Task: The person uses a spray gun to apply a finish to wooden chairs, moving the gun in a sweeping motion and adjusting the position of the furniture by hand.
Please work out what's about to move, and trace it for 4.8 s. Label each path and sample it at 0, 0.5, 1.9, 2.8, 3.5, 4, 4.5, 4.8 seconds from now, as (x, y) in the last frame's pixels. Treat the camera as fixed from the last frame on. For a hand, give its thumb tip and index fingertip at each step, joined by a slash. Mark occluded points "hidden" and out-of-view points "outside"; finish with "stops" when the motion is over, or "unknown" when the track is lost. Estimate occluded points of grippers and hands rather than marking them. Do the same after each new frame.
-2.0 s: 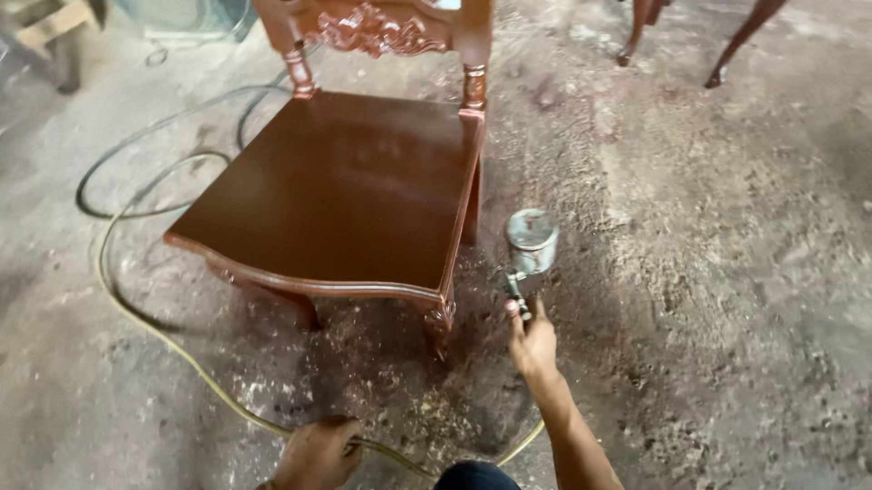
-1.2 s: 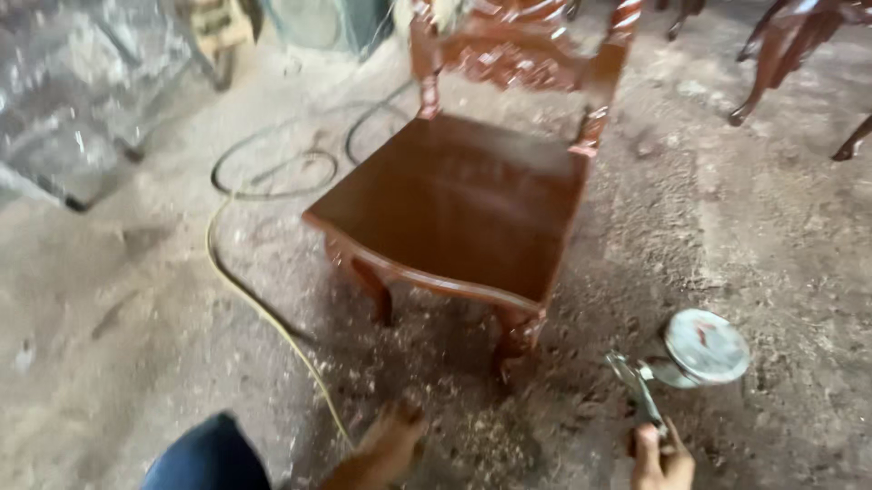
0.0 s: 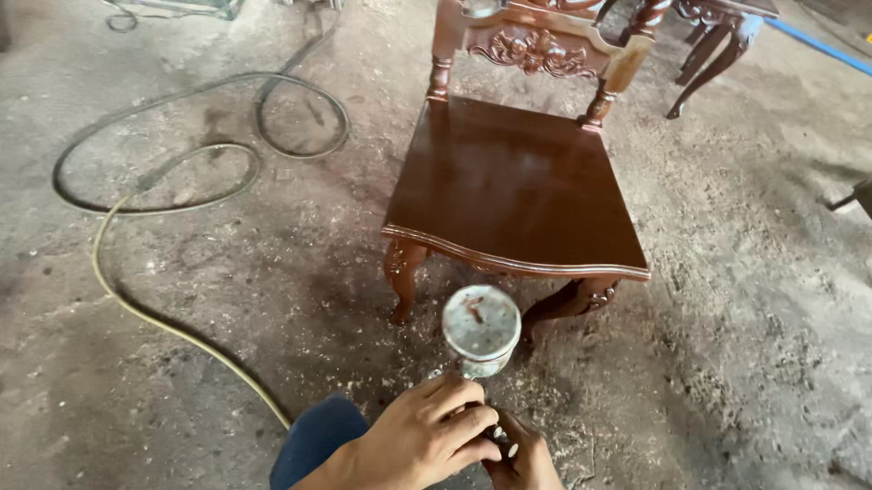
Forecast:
metal spray gun with paint cup: (477, 362) (487, 346) (656, 318) (654, 319) (642, 326) (583, 261) (548, 245) (536, 244)
carved brown wooden chair: (515, 180) (515, 180) (521, 173) (510, 182) (516, 161) (540, 140) (554, 122) (558, 133)
left hand: (492, 459)/(485, 423) (491, 435)/(498, 403) (464, 258)/(474, 226) (445, 258)/(454, 230) (446, 221)/(453, 201) (475, 176)/(480, 164) (488, 122)/(490, 115) (477, 115)/(483, 103)
right hand: (480, 444)/(482, 396) (479, 429)/(478, 396) (614, 377)/(599, 369) (610, 375)/(598, 367) (599, 390)/(586, 381) (553, 309)/(548, 337) (521, 288)/(514, 297) (506, 286)/(508, 296)

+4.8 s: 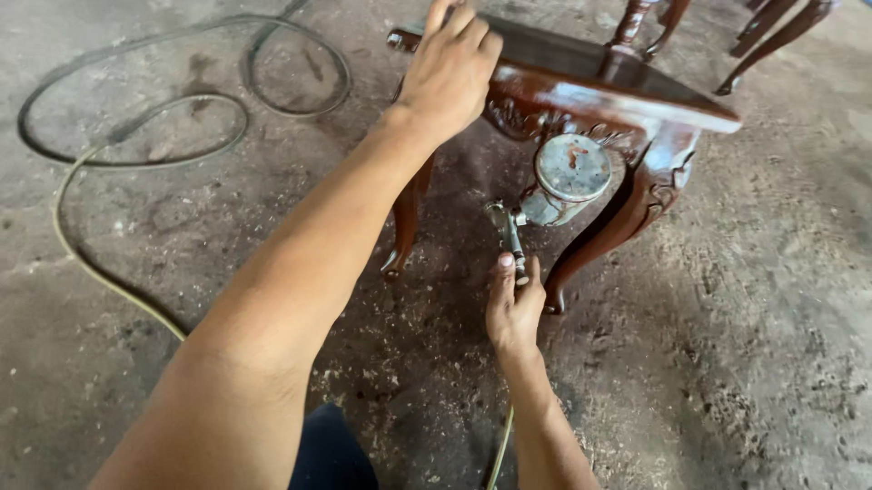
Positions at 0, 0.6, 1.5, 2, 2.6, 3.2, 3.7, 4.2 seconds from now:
metal spray gun with paint cup: (537, 211) (527, 219) (511, 228) (484, 251) (607, 251) (550, 271) (529, 293) (496, 329)
carved brown wooden chair: (565, 84) (570, 80) (575, 69) (578, 72) (585, 71) (587, 69) (584, 63) (582, 82)
left hand: (476, 62)/(483, 47) (474, 55)/(489, 24) (471, 44)/(492, 6) (475, 48)/(495, 8) (486, 51)/(496, 29) (487, 54)/(497, 27) (489, 58)/(498, 24) (491, 63)/(501, 43)
right hand: (504, 258)/(504, 266) (496, 263)/(515, 264) (482, 267)/(500, 274) (465, 281)/(490, 287) (562, 279)/(568, 295) (527, 338)/(514, 330) (518, 353)/(513, 363) (476, 383)/(496, 356)

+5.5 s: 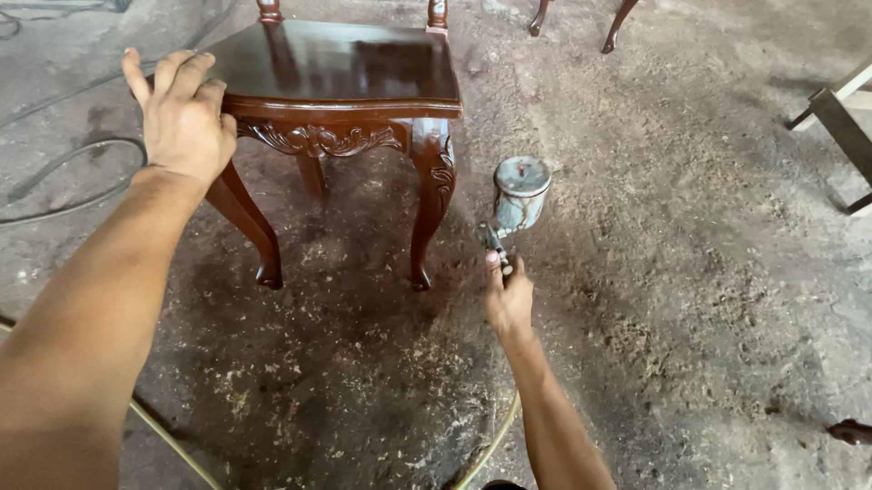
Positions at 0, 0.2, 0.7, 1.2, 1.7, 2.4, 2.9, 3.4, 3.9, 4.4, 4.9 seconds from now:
metal spray gun with paint cup: (505, 222) (521, 207) (513, 215) (542, 159) (564, 197) (614, 299) (570, 344) (538, 369) (572, 354) (806, 296) (598, 329)
carved brown wooden chair: (334, 82) (337, 80) (342, 69) (351, 74) (351, 72) (369, 57) (362, 103) (349, 151) stops
long yellow air hose: (150, 422) (150, 422) (150, 422) (150, 422) (150, 422) (150, 422) (150, 422) (150, 422) (150, 422) outside (146, 349)
left hand: (216, 125)/(215, 98) (216, 124)/(218, 96) (211, 118)/(212, 96) (222, 126)/(223, 102) (237, 118)/(233, 96) (272, 89)/(272, 69) (285, 164)/(278, 136) (276, 223)/(269, 203) (367, 309)/(330, 280) outside (365, 397)/(355, 408)
right hand: (489, 253)/(499, 259) (501, 242)/(509, 257) (498, 243)/(510, 254) (522, 198)/(523, 216) (533, 249)/(566, 245) (577, 376)/(573, 349) (537, 415)/(531, 379) (519, 433)/(521, 390) (548, 415)/(532, 384) outside/(757, 286) (593, 397)/(567, 386)

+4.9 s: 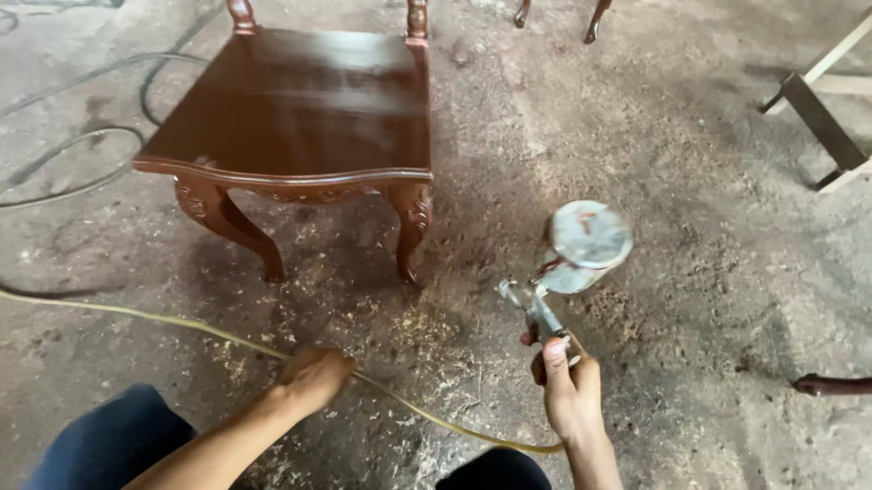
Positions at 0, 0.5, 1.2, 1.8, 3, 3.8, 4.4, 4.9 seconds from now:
metal spray gun with paint cup: (555, 282) (565, 286) (529, 307) (535, 274) (349, 294) (340, 271) (374, 265) (340, 327)
long yellow air hose: (123, 312) (97, 319) (84, 308) (19, 311) outside outside outside outside
left hand: (342, 371)/(332, 383) (337, 401)/(334, 399) (330, 434)/(326, 433) (344, 410)/(328, 403) (283, 354)/(282, 365) (285, 323)/(278, 333) (315, 320)/(305, 323) (322, 327)/(314, 327)
right hand: (548, 341)/(529, 341) (590, 315)/(538, 333) (537, 335)/(517, 365) (527, 325)/(516, 330) (309, 359)/(346, 347) (311, 335)/(331, 335) (333, 331)/(366, 333) (306, 378)/(342, 354)

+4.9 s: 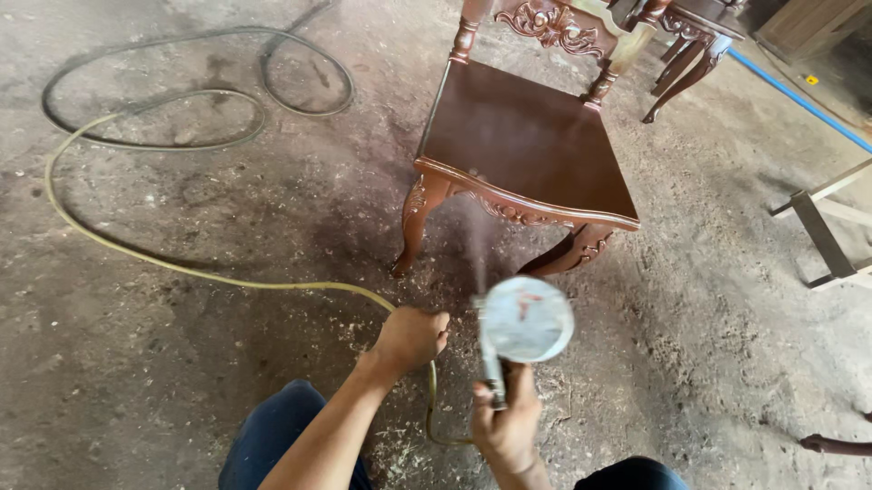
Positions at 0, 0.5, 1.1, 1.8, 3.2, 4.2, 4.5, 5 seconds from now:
metal spray gun with paint cup: (507, 338) (577, 339) (531, 360) (598, 345) (616, 295) (525, 280) (504, 251) (485, 256)
long yellow air hose: (109, 244) (119, 252) (126, 244) (123, 259) (105, 178) (160, 150) (171, 150) (164, 194)
left hand: (446, 333)/(435, 333) (451, 329)/(438, 334) (453, 336)/(441, 334) (451, 340)/(441, 340) (294, 404)/(294, 378) (310, 399)/(300, 393) (328, 396)/(310, 385) (323, 423)/(314, 423)
right hand: (486, 380)/(496, 361) (542, 389)/(548, 377) (508, 412)/(517, 385) (566, 386)/(552, 385) (605, 327)/(595, 353) (513, 309)/(516, 329) (498, 290)/(492, 308) (481, 298)/(473, 313)

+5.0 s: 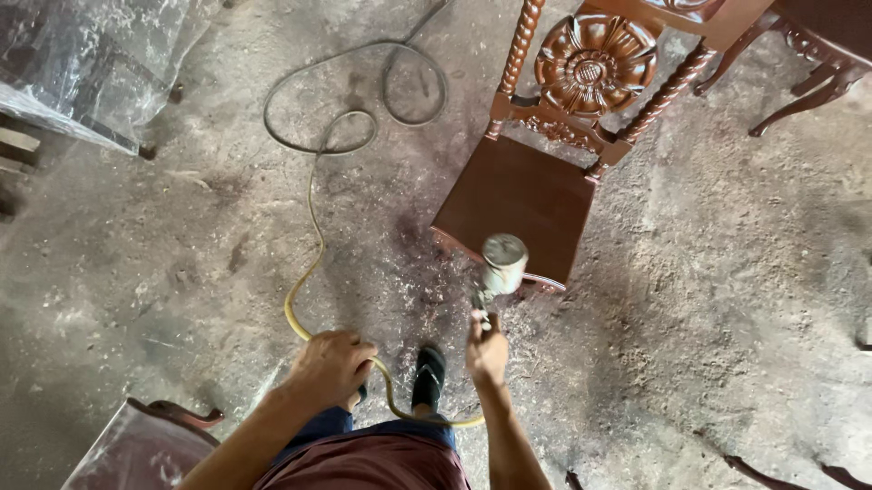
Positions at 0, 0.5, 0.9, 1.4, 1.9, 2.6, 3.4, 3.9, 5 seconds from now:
metal spray gun with paint cup: (493, 284) (564, 290) (531, 211) (517, 151) (521, 148) (534, 149) (538, 152) (587, 180) (612, 189)
long yellow air hose: (322, 245) (302, 224) (268, 183) (309, 147) (332, 133) (328, 119) (338, 108) stops
left hand: (370, 364)/(367, 362) (346, 317)/(347, 303) (331, 249)/(329, 240) (376, 221)/(373, 213) (393, 197)/(386, 194) (399, 190)/(393, 186) (412, 188)/(407, 181) (422, 191)/(419, 183) (426, 195)/(424, 188)
right hand: (477, 314)/(476, 316) (535, 306)/(522, 317) (509, 232)/(499, 246) (502, 167)/(506, 181) (506, 162)/(509, 178) (517, 162)/(522, 180) (520, 164)/(521, 185) (565, 184)/(568, 208) (586, 190)/(586, 215)

